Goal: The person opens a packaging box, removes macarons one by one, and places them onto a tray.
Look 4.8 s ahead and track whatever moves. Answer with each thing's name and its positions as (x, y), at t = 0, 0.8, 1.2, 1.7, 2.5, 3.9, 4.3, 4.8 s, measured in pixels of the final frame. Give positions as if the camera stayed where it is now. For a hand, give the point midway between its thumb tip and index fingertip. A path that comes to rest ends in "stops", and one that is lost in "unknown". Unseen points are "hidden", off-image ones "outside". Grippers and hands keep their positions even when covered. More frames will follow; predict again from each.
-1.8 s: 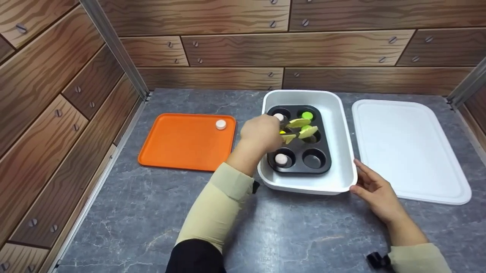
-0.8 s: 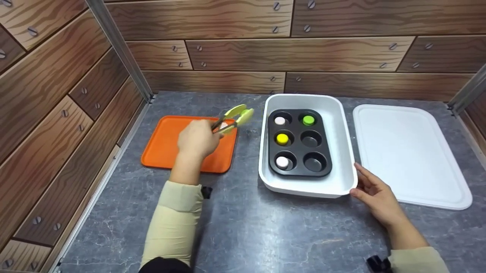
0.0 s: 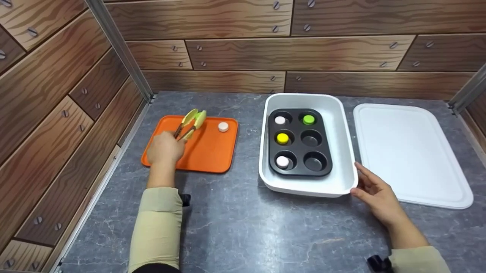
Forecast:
yellow-tipped tongs: (186, 130) (188, 134) (198, 124) (255, 114) (294, 121) (295, 120) (291, 114) (284, 110)
green macaron: (308, 119) (308, 119) (308, 119) (308, 119) (308, 119) (308, 118) (306, 110) (305, 103)
left hand: (192, 143) (192, 148) (203, 135) (254, 127) (289, 129) (292, 125) (288, 121) (281, 121)

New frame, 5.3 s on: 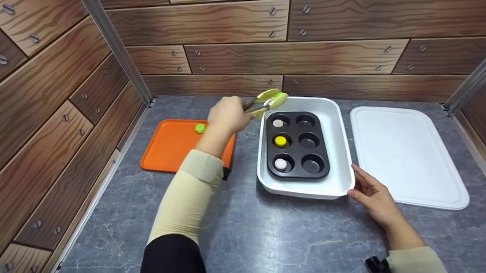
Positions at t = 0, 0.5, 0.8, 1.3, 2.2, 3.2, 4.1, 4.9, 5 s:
yellow-tipped tongs: (257, 105) (221, 107) (202, 109) (173, 122) (164, 138) (195, 124) (257, 158) (264, 162) (264, 162)
green macaron: (279, 96) (244, 93) (224, 94) (189, 107) (174, 127) hidden (178, 128) stops
left hand: (258, 120) (226, 119) (207, 121) (180, 133) (169, 152) (203, 136) (253, 169) (260, 166) (261, 166)

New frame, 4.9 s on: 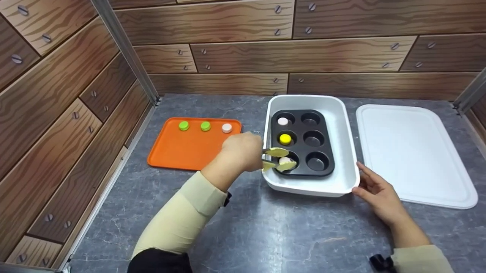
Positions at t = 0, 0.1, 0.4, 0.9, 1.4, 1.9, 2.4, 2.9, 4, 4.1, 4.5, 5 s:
yellow-tipped tongs: (269, 159) (269, 159) (269, 159) (273, 162) (269, 161) (263, 150) (241, 145) (210, 150) (201, 165) (201, 164) (208, 159) (246, 144)
pale pink macaron: (285, 161) (285, 161) (285, 161) (285, 161) (285, 163) (287, 148) (270, 136) (236, 137) (221, 156) stops
left hand: (265, 163) (266, 163) (264, 163) (266, 161) (263, 165) (258, 161) (241, 157) (214, 161) (203, 176) (203, 175) (210, 169) (245, 155)

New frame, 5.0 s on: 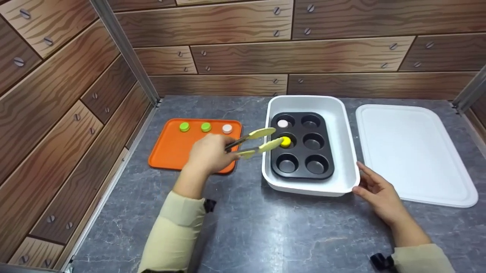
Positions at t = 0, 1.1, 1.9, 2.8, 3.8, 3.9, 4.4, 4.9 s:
yellow-tipped tongs: (246, 145) (269, 141) (278, 142) (265, 140) (211, 132) (206, 133) (179, 152) (181, 164)
yellow macaron: (286, 142) (286, 142) (286, 140) (285, 134) (234, 118) (229, 121) (201, 139) (202, 152)
left hand: (245, 156) (264, 148) (275, 145) (260, 151) (215, 143) (209, 146) (184, 164) (185, 175)

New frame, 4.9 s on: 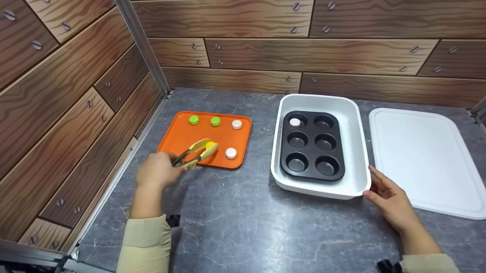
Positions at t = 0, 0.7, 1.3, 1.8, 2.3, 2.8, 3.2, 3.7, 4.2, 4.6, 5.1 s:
yellow-tipped tongs: (190, 157) (190, 144) (257, 127) (280, 121) (289, 121) (295, 123) (293, 122) (296, 123) (294, 121) (289, 119) (265, 107)
pale pink macaron: (295, 122) (295, 122) (295, 122) (295, 122) (295, 122) (295, 122) (295, 122) (295, 122) (297, 120) (299, 116) (286, 100)
left hand: (193, 168) (194, 156) (253, 140) (275, 130) (285, 127) (291, 121) (291, 122) (291, 122) (291, 124) (284, 124) (264, 119)

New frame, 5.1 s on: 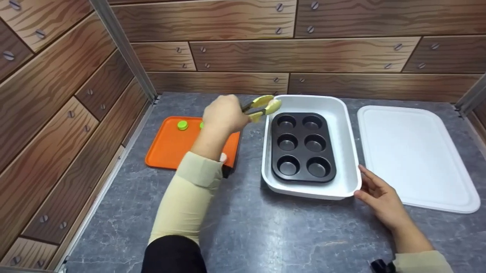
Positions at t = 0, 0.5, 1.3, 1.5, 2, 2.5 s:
yellow-tipped tongs: (253, 110) (210, 114) (160, 138) (156, 148) (160, 162) hidden
pale pink macaron: (273, 102) (233, 101) (184, 123) (178, 133) (177, 148) hidden
left hand: (252, 123) (214, 129) (168, 150) (164, 160) (165, 173) unknown

